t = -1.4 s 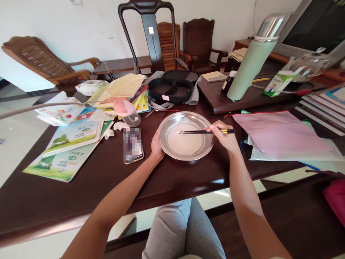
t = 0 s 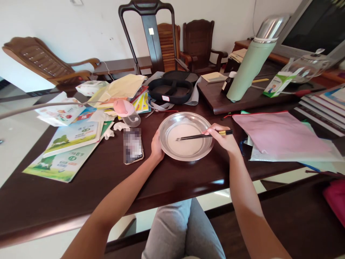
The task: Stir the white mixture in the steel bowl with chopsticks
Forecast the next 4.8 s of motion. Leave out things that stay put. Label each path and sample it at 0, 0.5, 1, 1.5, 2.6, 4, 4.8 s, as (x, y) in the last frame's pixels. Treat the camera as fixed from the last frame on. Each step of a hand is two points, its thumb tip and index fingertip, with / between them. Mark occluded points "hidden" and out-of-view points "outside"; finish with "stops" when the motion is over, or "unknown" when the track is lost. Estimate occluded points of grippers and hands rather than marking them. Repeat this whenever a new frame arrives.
pair of black chopsticks with gold bands: (205, 135) (208, 133) (211, 132) (217, 131) (218, 135) (218, 135) (213, 131)
right hand: (207, 129)/(205, 136) (210, 127)/(208, 134) (213, 124)/(211, 132) (219, 121)/(216, 131) (220, 121)/(216, 134) (221, 122)/(217, 134) (216, 123)/(213, 132)

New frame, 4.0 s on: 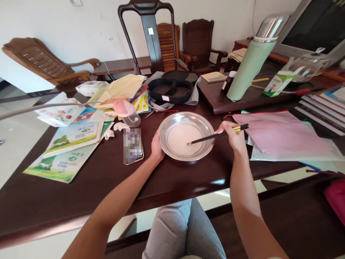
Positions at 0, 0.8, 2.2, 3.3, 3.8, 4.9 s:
pair of black chopsticks with gold bands: (218, 135) (213, 131) (210, 132) (220, 133) (219, 134) (208, 135)
right hand: (221, 122)/(218, 134) (216, 122)/(213, 131) (211, 125)/(209, 133) (222, 120)/(218, 132) (222, 121)/(218, 133) (210, 127)/(209, 135)

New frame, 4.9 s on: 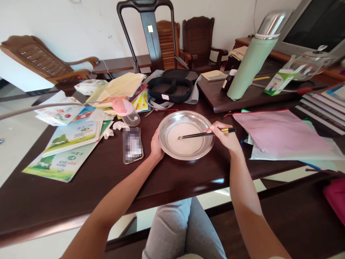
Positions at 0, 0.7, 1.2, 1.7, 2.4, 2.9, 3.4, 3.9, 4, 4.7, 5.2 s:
pair of black chopsticks with gold bands: (208, 134) (218, 131) (221, 131) (221, 132) (208, 132) (210, 131) (215, 130) (219, 129) (220, 132) (211, 131) (216, 129)
right hand: (210, 126)/(209, 134) (220, 119)/(217, 131) (224, 118)/(219, 131) (224, 118)/(220, 131) (209, 126)/(207, 133) (212, 124)/(210, 131) (218, 120)/(214, 130) (221, 118)/(217, 130) (223, 118)/(219, 132) (212, 124)/(210, 132) (218, 120)/(215, 130)

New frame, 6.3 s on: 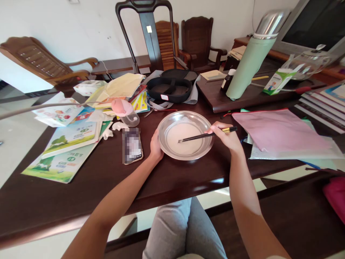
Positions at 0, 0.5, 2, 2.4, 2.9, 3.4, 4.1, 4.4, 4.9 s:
pair of black chopsticks with gold bands: (208, 135) (207, 133) (210, 131) (205, 134) (206, 134) (206, 132) (218, 133) (213, 129) (218, 129)
right hand: (210, 125)/(209, 134) (208, 127)/(207, 134) (211, 124)/(209, 131) (206, 127)/(205, 135) (208, 127)/(206, 134) (207, 126)/(207, 133) (221, 119)/(218, 132) (215, 121)/(212, 130) (220, 118)/(216, 130)

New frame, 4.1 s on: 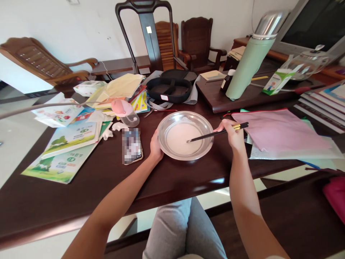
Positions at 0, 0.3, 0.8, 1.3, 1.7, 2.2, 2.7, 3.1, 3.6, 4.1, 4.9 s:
pair of black chopsticks with gold bands: (218, 133) (213, 129) (218, 129) (221, 131) (217, 130) (220, 131) (221, 132) (218, 129) (219, 130) (221, 131) (209, 131)
right hand: (221, 119)/(218, 132) (214, 121)/(212, 130) (220, 119)/(216, 130) (223, 117)/(218, 130) (219, 119)/(215, 130) (221, 118)/(218, 131) (224, 117)/(220, 131) (220, 118)/(217, 130) (222, 118)/(218, 130) (224, 117)/(220, 131) (210, 124)/(209, 132)

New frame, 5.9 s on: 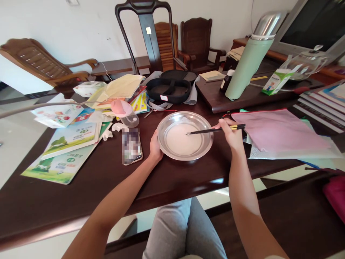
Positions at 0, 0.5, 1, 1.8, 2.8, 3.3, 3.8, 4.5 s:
pair of black chopsticks with gold bands: (217, 129) (219, 132) (218, 133) (213, 131) (214, 131) (217, 131) (218, 132) (207, 137)
right hand: (218, 119)/(215, 130) (220, 118)/(217, 132) (221, 120)/(218, 133) (215, 122)/(212, 131) (216, 121)/(212, 132) (219, 119)/(215, 131) (221, 119)/(217, 132) (208, 128)/(207, 136)

